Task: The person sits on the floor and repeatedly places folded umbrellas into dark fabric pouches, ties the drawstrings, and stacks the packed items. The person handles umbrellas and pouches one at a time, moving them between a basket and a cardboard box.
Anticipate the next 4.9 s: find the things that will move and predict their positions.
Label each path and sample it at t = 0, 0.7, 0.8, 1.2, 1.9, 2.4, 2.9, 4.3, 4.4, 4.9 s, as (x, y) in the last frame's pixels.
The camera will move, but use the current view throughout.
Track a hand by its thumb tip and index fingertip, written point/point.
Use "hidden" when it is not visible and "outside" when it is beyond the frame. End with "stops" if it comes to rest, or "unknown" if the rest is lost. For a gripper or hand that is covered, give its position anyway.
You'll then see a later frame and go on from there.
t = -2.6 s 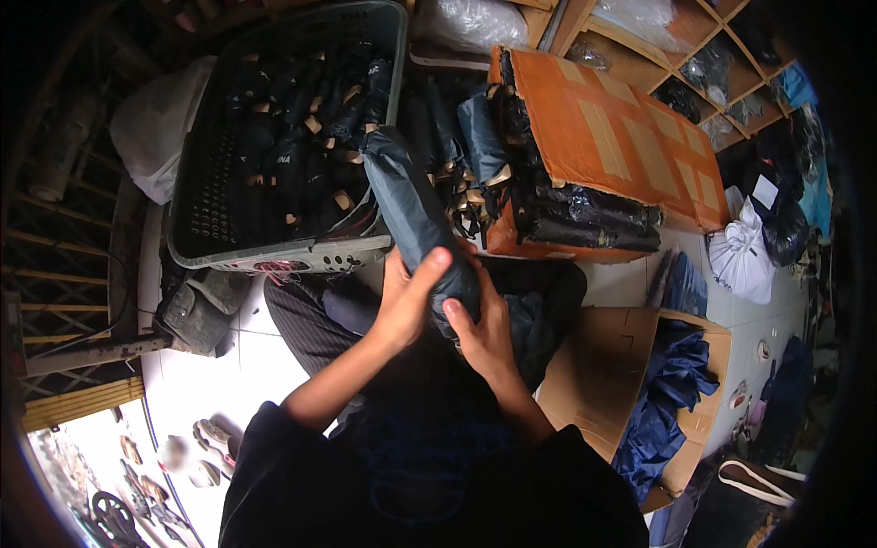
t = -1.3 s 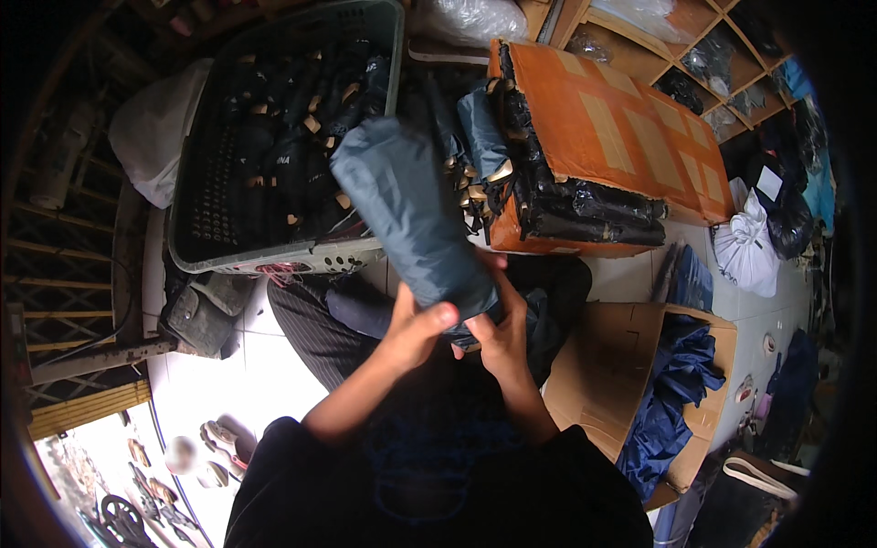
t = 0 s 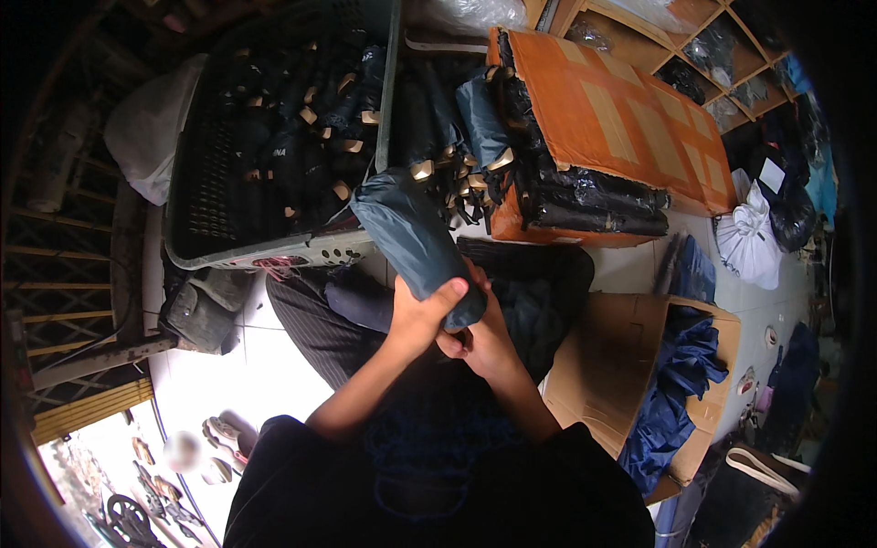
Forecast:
folded umbrella in blue-grey pouch: (418, 247) (396, 240) (399, 242) (428, 236) (458, 245) (468, 141) (462, 93) stops
blue-grey fabric pouch: hidden hidden hidden hidden hidden hidden hidden (451, 258) (437, 264) (430, 291)
bunch of dark fabric pouches: (528, 312) (528, 312) (528, 312) (528, 312) (528, 312) (528, 312) (528, 312) (504, 316) (490, 296) (529, 313)
left hand: (464, 280)/(458, 258) (381, 235)/(416, 237) (384, 231)/(421, 236) (439, 219)/(428, 223) (462, 270)/(444, 242) (466, 194)/(419, 167) (449, 182)/(412, 156) (434, 246)/(437, 247) (421, 244)/(426, 243) (417, 277)/(407, 253)
right hand: (456, 286)/(451, 265) (455, 299)/(449, 291) (457, 299)/(454, 292) (469, 301)/(466, 299) (449, 278)/(462, 269) (467, 171)/(492, 157) (458, 110)/(483, 105) (478, 279)/(491, 263) (491, 283)/(501, 272) (448, 276)/(451, 265)

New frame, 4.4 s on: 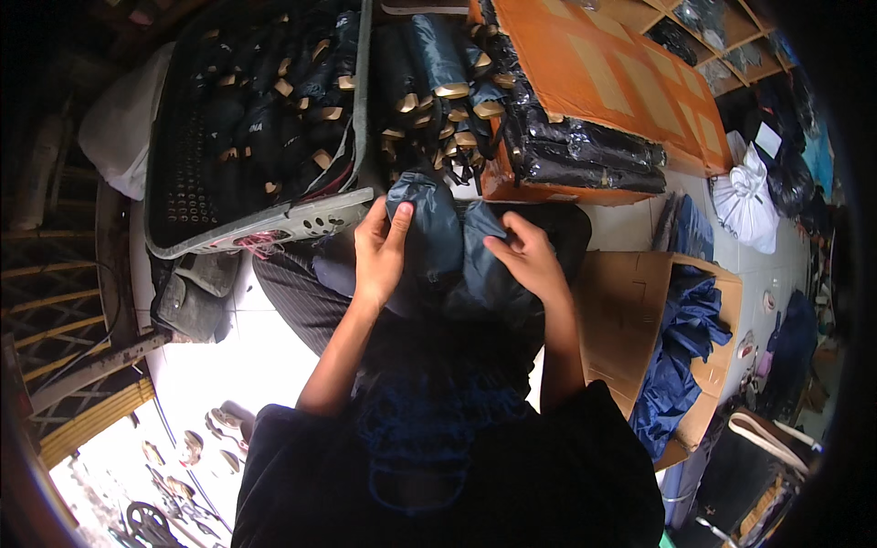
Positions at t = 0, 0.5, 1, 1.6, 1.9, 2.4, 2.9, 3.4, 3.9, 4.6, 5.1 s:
blue-grey fabric pouch: (428, 226) (417, 254) (415, 264) (429, 270) (383, 233) (409, 236) (415, 222) (452, 215) (469, 202) (431, 204) (402, 189)
dark folded umbrella with wooden handle: hidden hidden hidden hidden hidden hidden hidden hidden hidden (225, 163) (463, 225)
bunch of dark fabric pouches: (486, 258) (534, 268) stops
left hand: (410, 206)/(415, 205) (407, 241)/(395, 216) (392, 234)/(378, 239) (422, 242)/(410, 233) (367, 206)/(365, 207) (407, 217)/(401, 218) (399, 209)/(381, 194) (430, 225)/(417, 253) (358, 182)/(342, 170) (244, 158)/(216, 133) (449, 274)/(465, 265)
right hand: (487, 244)/(497, 233) (441, 238)/(443, 226) (443, 232)/(447, 243) (447, 238)/(460, 204) (434, 266)/(438, 252) (416, 257)/(417, 241) (438, 250)/(446, 240) (479, 215)/(475, 222) (488, 232)/(511, 197) (482, 219)/(468, 197) (547, 209)/(461, 191)

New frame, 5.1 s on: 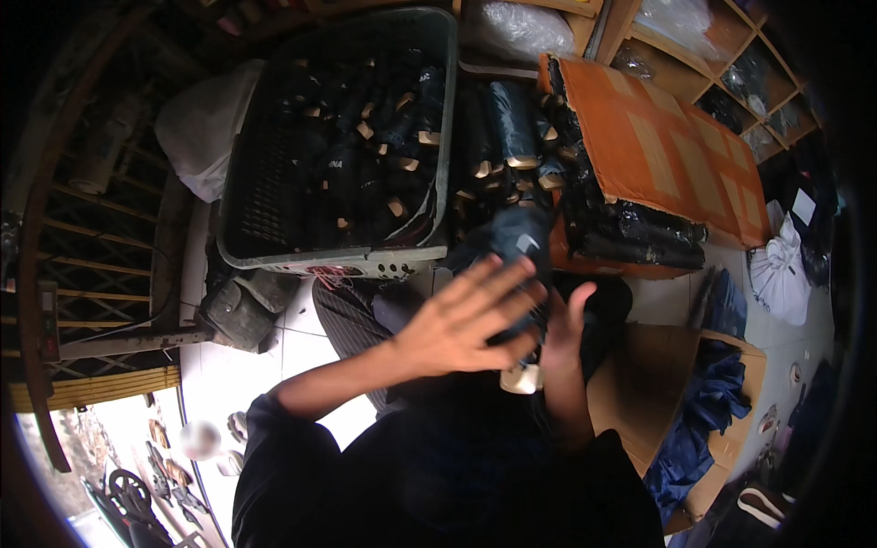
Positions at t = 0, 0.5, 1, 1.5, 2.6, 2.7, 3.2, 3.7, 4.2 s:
blue-grey fabric pouch: (473, 253) (507, 316) (499, 331) (504, 331) (506, 318) (499, 314) (514, 305) (491, 304) (478, 267)
dark folded umbrella with wooden handle: (519, 290) (560, 337) (553, 331) (550, 366) (534, 366) (531, 369) (520, 372) (522, 370) (525, 363)
left hand: (502, 332)/(518, 326) (493, 336)/(514, 297) (489, 328)/(489, 314) (501, 337)/(491, 335) (508, 348)/(519, 334) (511, 350)/(519, 335) (502, 354)/(502, 343) (496, 352)/(497, 350) (481, 291)/(488, 276)
right hand: (592, 283)/(520, 259) (585, 309)/(533, 318) (566, 308)/(532, 317) (559, 352)/(533, 347) (526, 387)/(532, 341) (527, 380)/(531, 343) (516, 375)/(533, 348) (518, 368)/(536, 338) (532, 355)/(536, 339)

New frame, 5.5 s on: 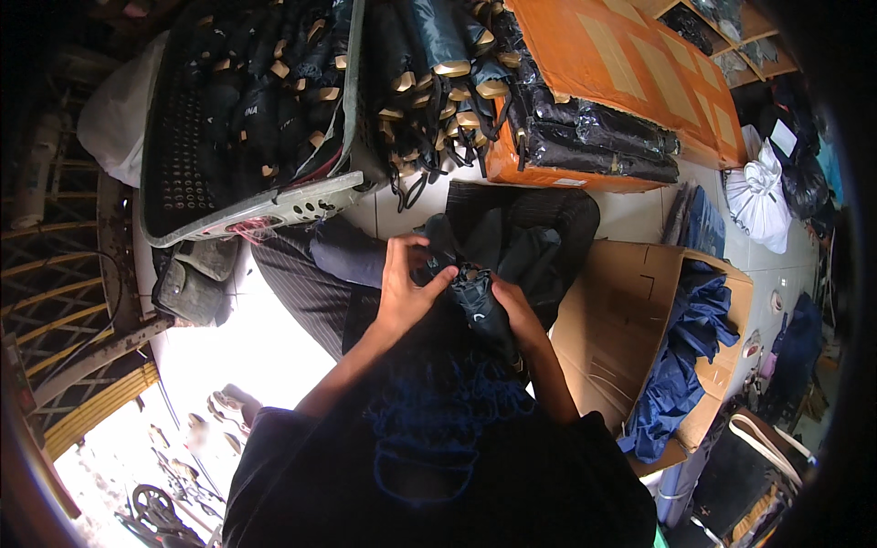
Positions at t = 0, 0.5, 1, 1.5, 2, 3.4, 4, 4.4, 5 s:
blue-grey fabric pouch: (441, 244) (434, 242) (429, 245) (438, 239) (425, 232) (435, 215) (452, 208) (429, 223) (394, 216)
dark folded umbrella with wooden handle: (484, 308) (469, 313) (473, 300) (475, 301) (475, 301) (478, 287) (476, 291) (478, 291) (480, 285)
left hand: (451, 269)/(426, 244) (440, 269)/(432, 258) (441, 286)/(440, 273) (447, 290)/(447, 283) (448, 294)/(444, 285) (440, 283)/(448, 268) (437, 280)/(436, 274) (444, 294)/(440, 286) (425, 272)/(415, 253)
right hand: (487, 286)/(468, 272) (475, 307)/(459, 280) (475, 296)/(479, 269) (472, 302)/(481, 267) (473, 304)/(479, 267) (464, 300)/(491, 256) (462, 306)/(487, 261) (463, 304)/(489, 260) (451, 300)/(488, 253)

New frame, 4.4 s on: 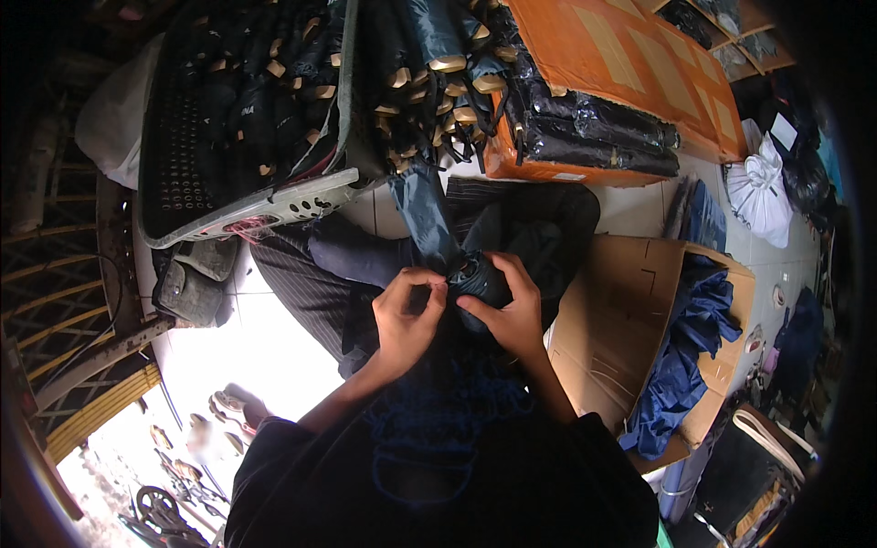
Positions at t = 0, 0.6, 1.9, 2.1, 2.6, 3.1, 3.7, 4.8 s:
blue-grey fabric pouch: (426, 219) (391, 213) (440, 200) (441, 203) (447, 203) (425, 214) (399, 213) (427, 181)
dark folded umbrella with wooden handle: (477, 288) (479, 281) (464, 290) (462, 290) (459, 292) (455, 291) (452, 288) (466, 289)
left hand: (443, 291)/(438, 283) (423, 268)/(413, 250) (453, 262)/(456, 253) (461, 260)/(457, 250) (464, 265)/(457, 250) (437, 262)/(436, 241) (419, 244)/(431, 239) (435, 260)/(422, 253)
right hand: (462, 300)/(488, 256) (450, 297)/(486, 249) (487, 257)/(483, 259) (486, 256)/(484, 256) (483, 252)/(488, 248) (455, 300)/(470, 273) (440, 310)/(462, 273) (453, 274)/(472, 246)

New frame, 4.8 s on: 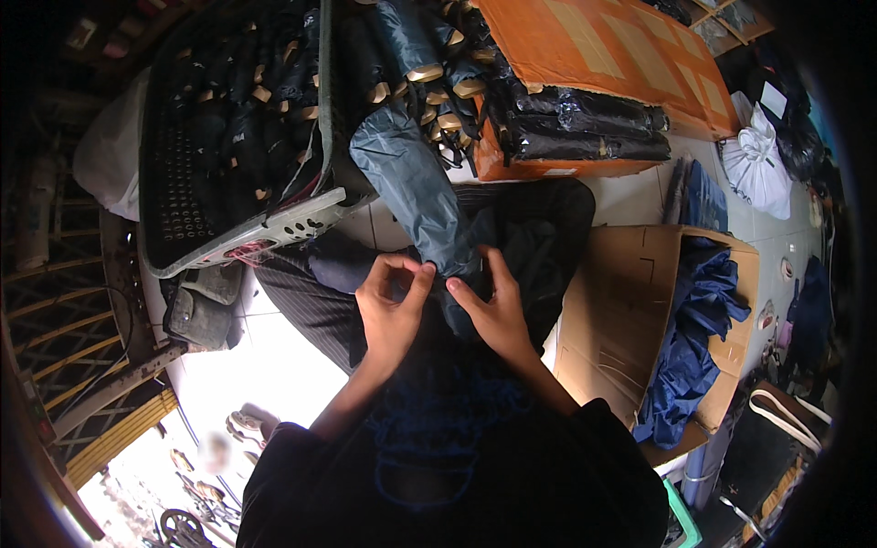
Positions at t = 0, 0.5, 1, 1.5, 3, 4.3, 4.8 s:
blue-grey fabric pouch: (415, 192) (416, 193) (376, 209) (386, 186) (408, 168) (396, 188) (392, 192)
dark folded umbrella with wooden handle: (463, 295) (470, 290) (448, 300) (451, 295) (466, 281) (448, 280) (442, 278)
left hand: (430, 269)/(417, 263) (432, 273)/(429, 274) (441, 255)/(441, 245) (445, 252)/(449, 240) (442, 269)/(443, 258) (434, 233)/(448, 228) (437, 253)/(443, 241)
right hand: (449, 281)/(466, 251) (454, 279)/(482, 243) (439, 292)/(455, 260) (445, 298)/(451, 257) (457, 279)/(470, 258) (434, 291)/(446, 243) (435, 297)/(453, 241)

